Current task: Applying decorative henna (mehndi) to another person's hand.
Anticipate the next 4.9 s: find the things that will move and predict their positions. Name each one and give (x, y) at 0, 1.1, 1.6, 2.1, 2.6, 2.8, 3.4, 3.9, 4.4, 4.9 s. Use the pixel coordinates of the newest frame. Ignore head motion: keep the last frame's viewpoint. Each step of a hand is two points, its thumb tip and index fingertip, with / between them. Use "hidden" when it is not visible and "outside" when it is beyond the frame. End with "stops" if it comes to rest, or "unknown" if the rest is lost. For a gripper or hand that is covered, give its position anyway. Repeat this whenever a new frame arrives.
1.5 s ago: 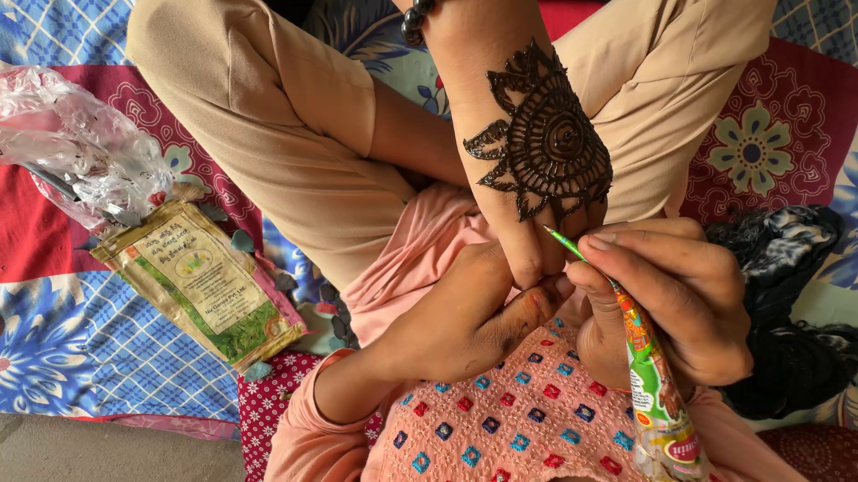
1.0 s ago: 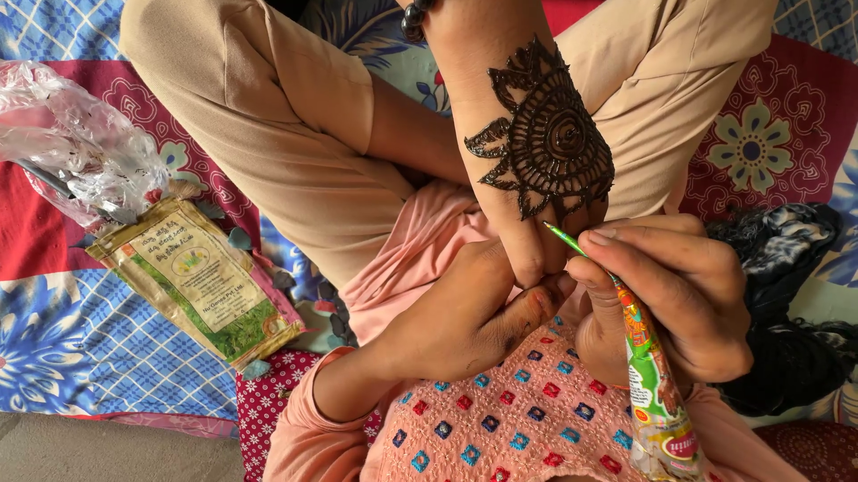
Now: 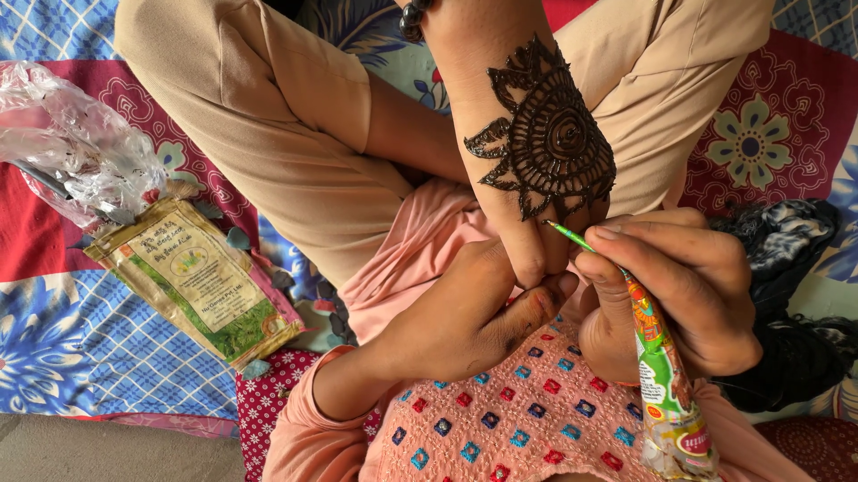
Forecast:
left hand: (567, 291)/(574, 275) (568, 296)/(565, 285) (569, 292)/(558, 289) (569, 295)/(554, 294) (564, 295)/(558, 288) (566, 294)/(565, 280) (555, 301)/(565, 283) (555, 301)/(564, 284) (559, 297)/(562, 281) (534, 277)/(532, 266)
right hand: (577, 247)/(607, 231) (603, 247)/(621, 234) (585, 249)/(613, 232) (589, 246)/(614, 229) (589, 241)/(614, 223) (604, 236)/(621, 220) (577, 248)/(603, 229) (583, 243)/(610, 228) (596, 229)/(617, 219) (826, 296)/(822, 273)

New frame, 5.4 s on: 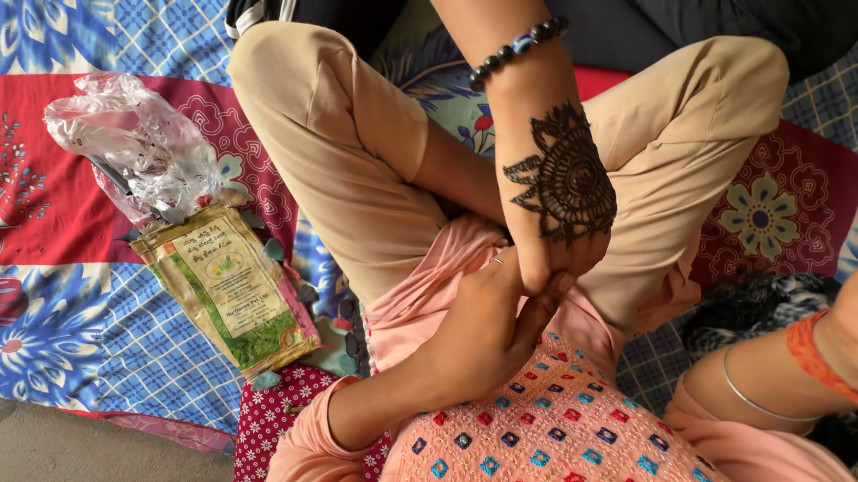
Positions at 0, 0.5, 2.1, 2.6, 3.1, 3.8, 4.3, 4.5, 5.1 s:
colorful henna cone with green tip: hidden hidden (785, 146) (838, 107) outside (798, 133) (739, 220) (717, 235) (710, 238)
left hand: (560, 287)/(552, 275) (543, 312)/(549, 281) (548, 316)/(540, 288) (537, 310)/(529, 281) (540, 309)/(530, 284) (544, 315)/(536, 291) (543, 315)/(539, 280) (545, 315)/(539, 274) (547, 315)/(539, 265)

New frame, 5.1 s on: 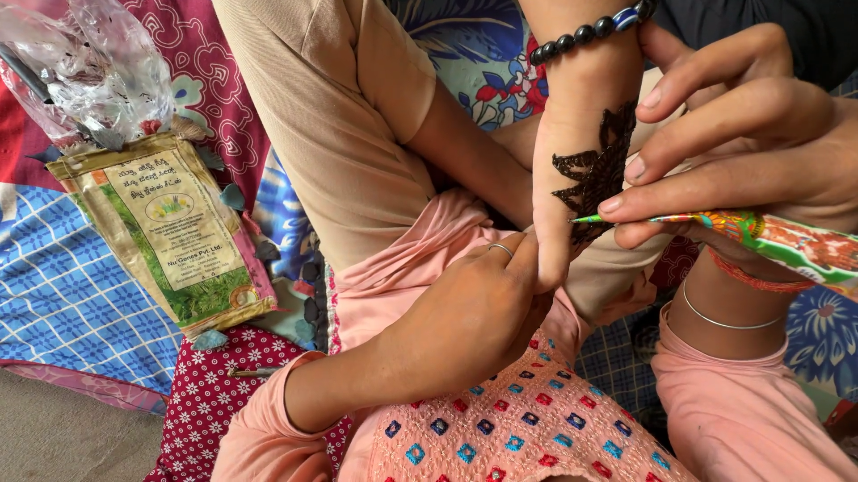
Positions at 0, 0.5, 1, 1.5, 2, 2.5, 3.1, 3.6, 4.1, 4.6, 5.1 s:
colorful henna cone with green tip: (764, 237) (753, 241) (747, 240) (751, 242) (751, 240) (752, 241) (760, 235) (775, 230) (748, 236) (738, 233) (736, 232)
left hand: (544, 301)/(542, 248) (543, 303)/(536, 267) (545, 301)/(539, 263) (546, 305)/(539, 264) (542, 302)/(541, 258) (542, 303)/(535, 268) (541, 302)/(538, 268) (543, 299)/(535, 271) (544, 302)/(545, 264) stops
right hand: (634, 250)/(621, 203) (618, 256)/(613, 195) (624, 259)/(611, 195) (633, 251)/(618, 201) (638, 250)/(620, 199) (637, 256)/(621, 199) (659, 244)/(633, 193) (633, 227)/(637, 182) (629, 230)/(622, 187) (619, 217)/(620, 180) (617, 212)/(618, 180)

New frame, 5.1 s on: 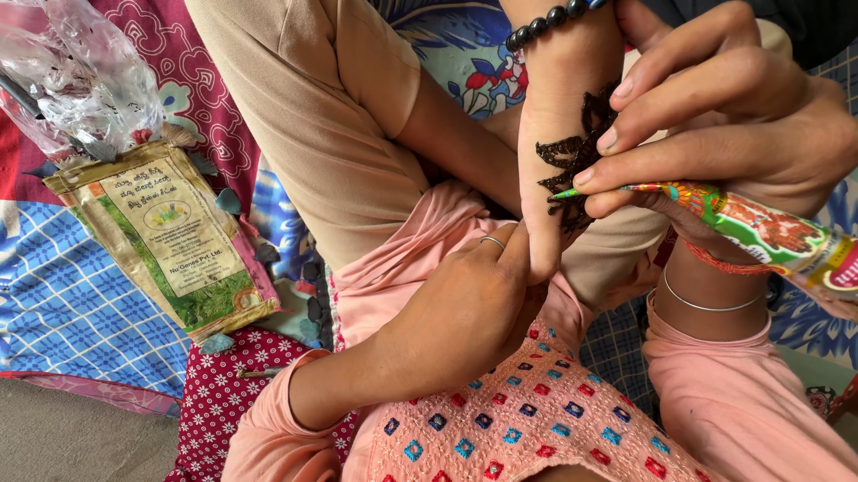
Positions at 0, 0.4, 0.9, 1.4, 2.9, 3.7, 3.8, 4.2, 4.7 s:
colorful henna cone with green tip: (727, 214) (736, 216) (765, 208) (745, 222) (747, 206) (797, 150) (793, 154) (778, 159) (770, 157)
left hand: (535, 291)/(535, 250) (533, 293)/(529, 257) (533, 297)/(526, 261) (535, 292)/(524, 257) (535, 294)/(524, 262) (538, 302)/(533, 271) stops
right hand: (604, 198)/(604, 165) (613, 200)/(606, 166) (626, 203)/(621, 173) (631, 212)/(613, 182) (618, 207)/(617, 170) (630, 116)/(666, 81) (623, 112)/(659, 85) (612, 111)/(649, 77) (605, 108)/(642, 74)

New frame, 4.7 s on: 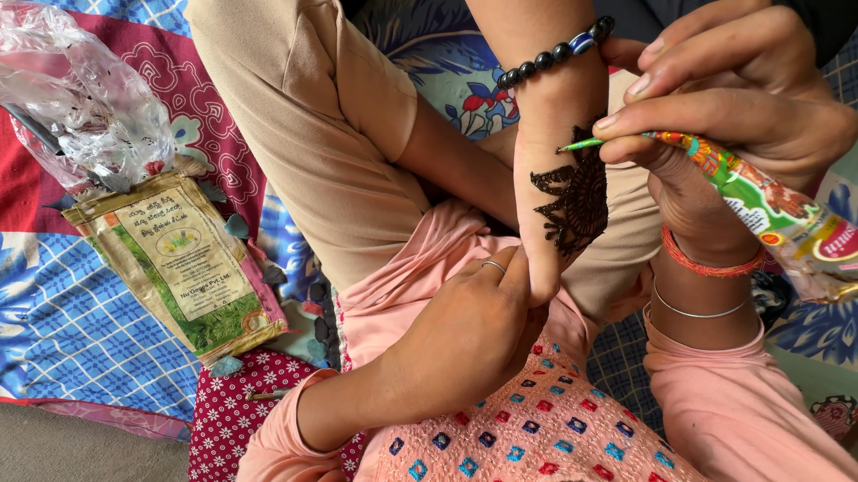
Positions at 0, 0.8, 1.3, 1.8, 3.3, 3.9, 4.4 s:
colorful henna cone with green tip: (740, 181) (740, 178) (740, 181) (745, 184) (731, 201) (731, 197) (737, 193)
right hand: (584, 136)/(617, 105) (587, 137)/(619, 106) (590, 144)/(619, 109) (595, 141)/(626, 114) (580, 154)/(610, 118) (573, 156)/(610, 118) (587, 150)/(616, 120)

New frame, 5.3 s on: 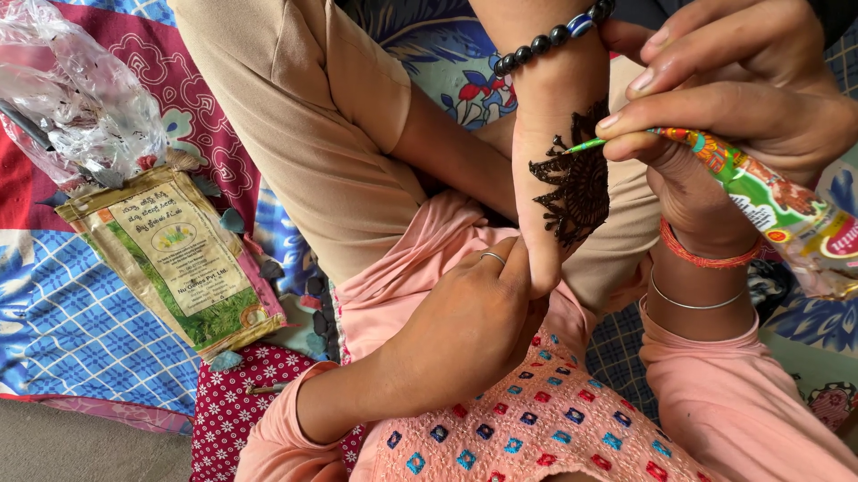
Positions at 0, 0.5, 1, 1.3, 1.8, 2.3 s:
colorful henna cone with green tip: (747, 178) (778, 165) (758, 168) (757, 166) (753, 166) (754, 172)
right hand: (593, 136)/(621, 109) (629, 128)/(641, 100) (609, 118)/(635, 93) (607, 118)/(632, 93) (606, 120)/(630, 95) (599, 128)/(629, 102)

